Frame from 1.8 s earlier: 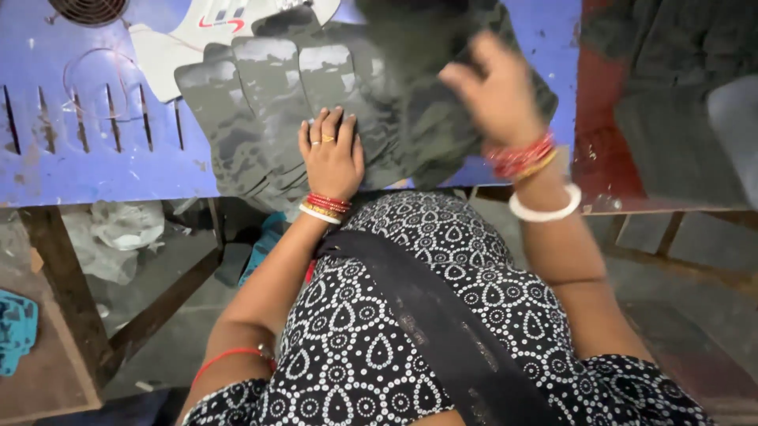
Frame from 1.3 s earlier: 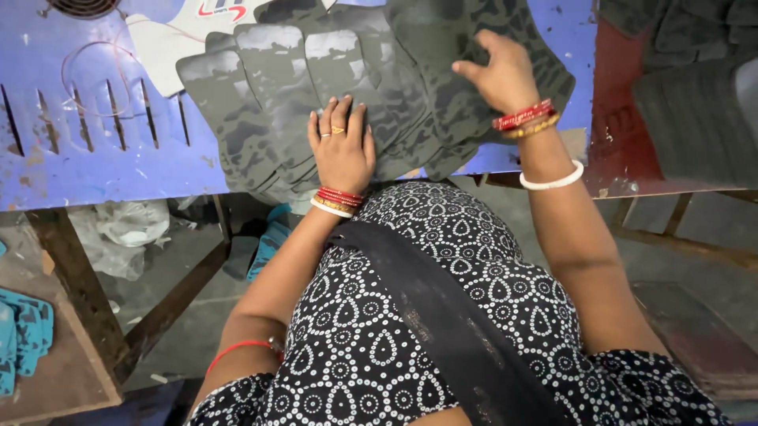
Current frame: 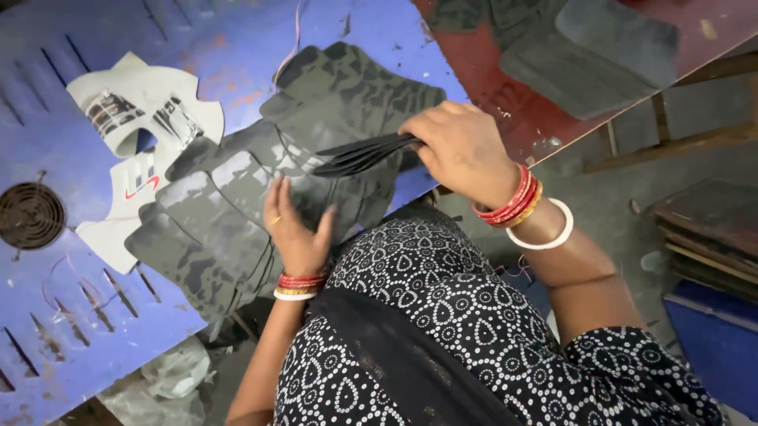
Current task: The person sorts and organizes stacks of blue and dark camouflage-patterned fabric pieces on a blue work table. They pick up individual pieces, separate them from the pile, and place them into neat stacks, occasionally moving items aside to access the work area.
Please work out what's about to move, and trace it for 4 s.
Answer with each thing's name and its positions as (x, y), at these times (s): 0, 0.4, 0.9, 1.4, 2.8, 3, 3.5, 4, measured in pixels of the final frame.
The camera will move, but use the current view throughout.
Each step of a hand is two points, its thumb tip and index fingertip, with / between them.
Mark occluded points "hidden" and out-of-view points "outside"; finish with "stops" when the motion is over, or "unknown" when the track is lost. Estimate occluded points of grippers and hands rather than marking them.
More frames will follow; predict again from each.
first bunch of dark camouflage fabric pieces: (365, 154) (381, 157) (391, 140) (378, 132) (381, 158) (382, 146) (488, 99) (521, 57)
left hand: (328, 206)/(285, 177) (357, 176)/(358, 146) (353, 161)/(343, 139) (333, 157)/(327, 141) (338, 183)/(333, 156) (343, 173)/(335, 151) (424, 111)/(417, 62) (477, 18)/(457, 7)
right hand: (414, 148)/(401, 135) (420, 155)/(406, 137) (430, 145)/(431, 125) (441, 122)/(439, 113) (425, 145)/(426, 120) (427, 141)/(424, 122) (538, 118)/(562, 86) (581, 78)/(608, 49)

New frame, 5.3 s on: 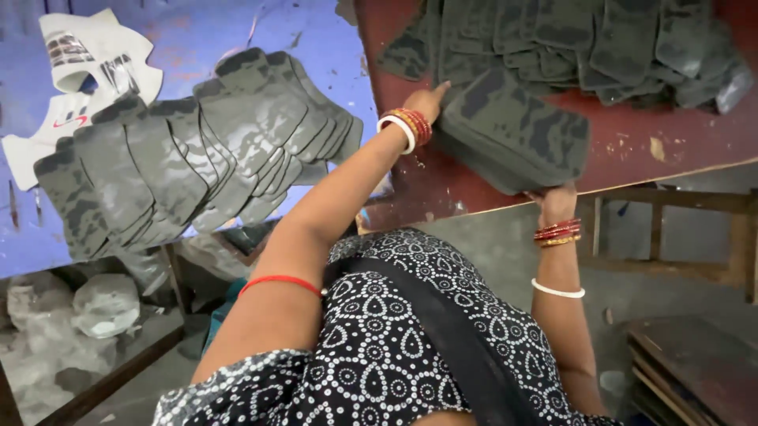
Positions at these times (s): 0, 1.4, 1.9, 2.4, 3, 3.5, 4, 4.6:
thick stack of dark camouflage fabric pieces: (512, 134) outside outside outside (129, 105) stops
second bunch of dark camouflage fabric pieces: hidden hidden hidden hidden hidden (264, 82) (257, 74) (198, 138)
left hand: (447, 87)/(443, 88) outside outside outside (126, 54)/(138, 51) (266, 184)/(270, 176) (206, 228)/(208, 218) (199, 233)/(199, 216)
right hand: (555, 171)/(550, 161) outside outside outside (325, 43)/(324, 35) (290, 123)/(279, 107) (264, 69)/(254, 65) (217, 112)/(206, 103)

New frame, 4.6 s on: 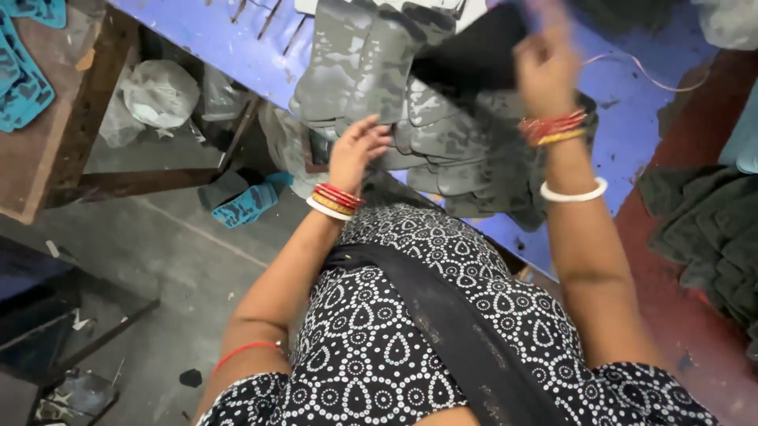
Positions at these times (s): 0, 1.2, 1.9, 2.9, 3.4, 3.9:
second bunch of dark camouflage fabric pieces: (474, 57) (352, 69) (378, 67) (436, 48) (441, 49) hidden
left hand: (371, 133)/(375, 118) (305, 140)/(306, 125) (326, 138)/(335, 130) (394, 143)/(402, 133) (408, 137)/(416, 127) (380, 137)/(386, 124)
right hand: (519, 50)/(519, 35) (346, 132)/(332, 112) (384, 120)/(371, 100) (448, 123)/(433, 105) (458, 115)/(441, 105) outside

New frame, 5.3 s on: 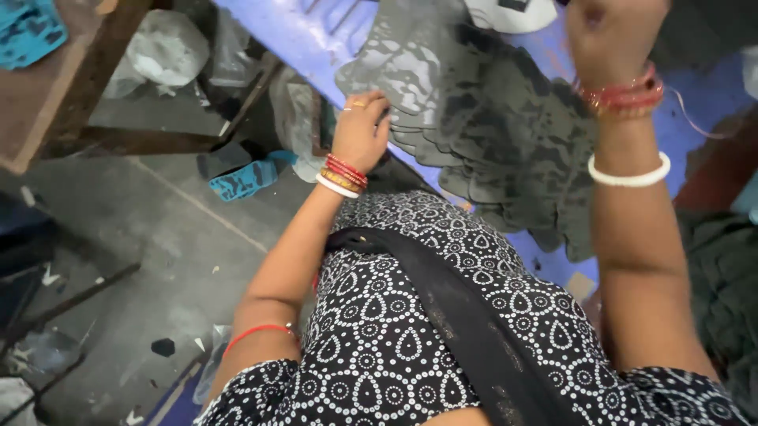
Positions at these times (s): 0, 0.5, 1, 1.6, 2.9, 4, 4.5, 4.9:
second bunch of dark camouflage fabric pieces: hidden (516, 78) (494, 74) (490, 69) (499, 77) (494, 112) (491, 80) (659, 65)
left hand: (388, 118)/(389, 103) (438, 132)/(435, 116) (425, 125)/(423, 110) (420, 117)/(429, 111) (451, 131)/(456, 131) (448, 113)/(459, 127) (445, 105)/(463, 127) (444, 101)/(467, 125)

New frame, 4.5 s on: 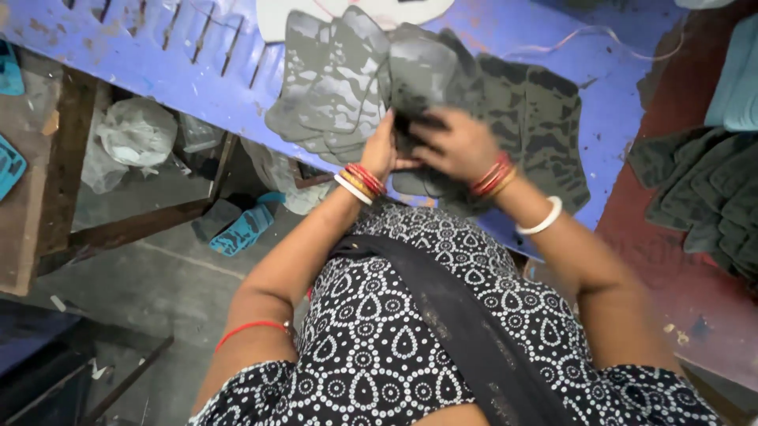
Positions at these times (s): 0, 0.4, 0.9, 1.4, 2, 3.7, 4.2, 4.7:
second bunch of dark camouflage fabric pieces: (424, 77) (564, 24) (437, 116) (436, 128) (460, 138) outside hidden hidden
left hand: (391, 112)/(419, 125) (388, 110)/(421, 122) (408, 121)/(433, 114) (428, 147)/(389, 78) (419, 146)/(385, 86) outside outside outside
right hand: (426, 144)/(420, 121) (543, 31)/outside (467, 134)/(482, 102) (466, 140)/(462, 111) (498, 144)/(515, 98) outside unknown

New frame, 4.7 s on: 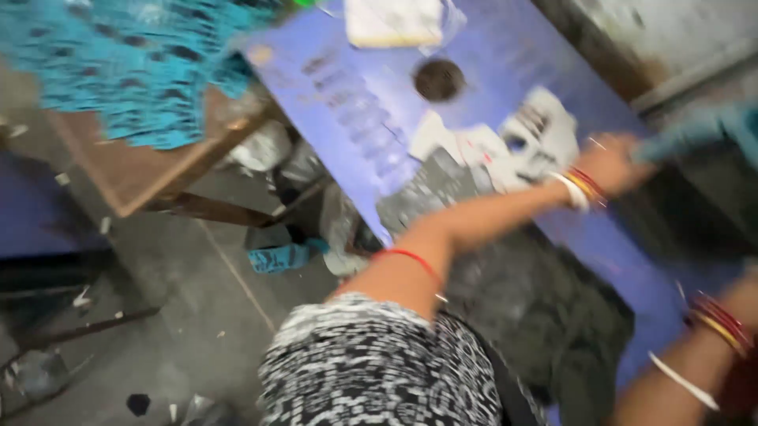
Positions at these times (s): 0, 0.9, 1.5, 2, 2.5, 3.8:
third bunch of dark camouflage fabric pieces: hidden (484, 211) (494, 230) (541, 294) hidden hidden
left hand: (650, 175)/(647, 159) (420, 224)/(415, 210) (406, 227)/(409, 207) (443, 269)/(447, 261) (472, 317)/(480, 309) (525, 340)/(547, 325)

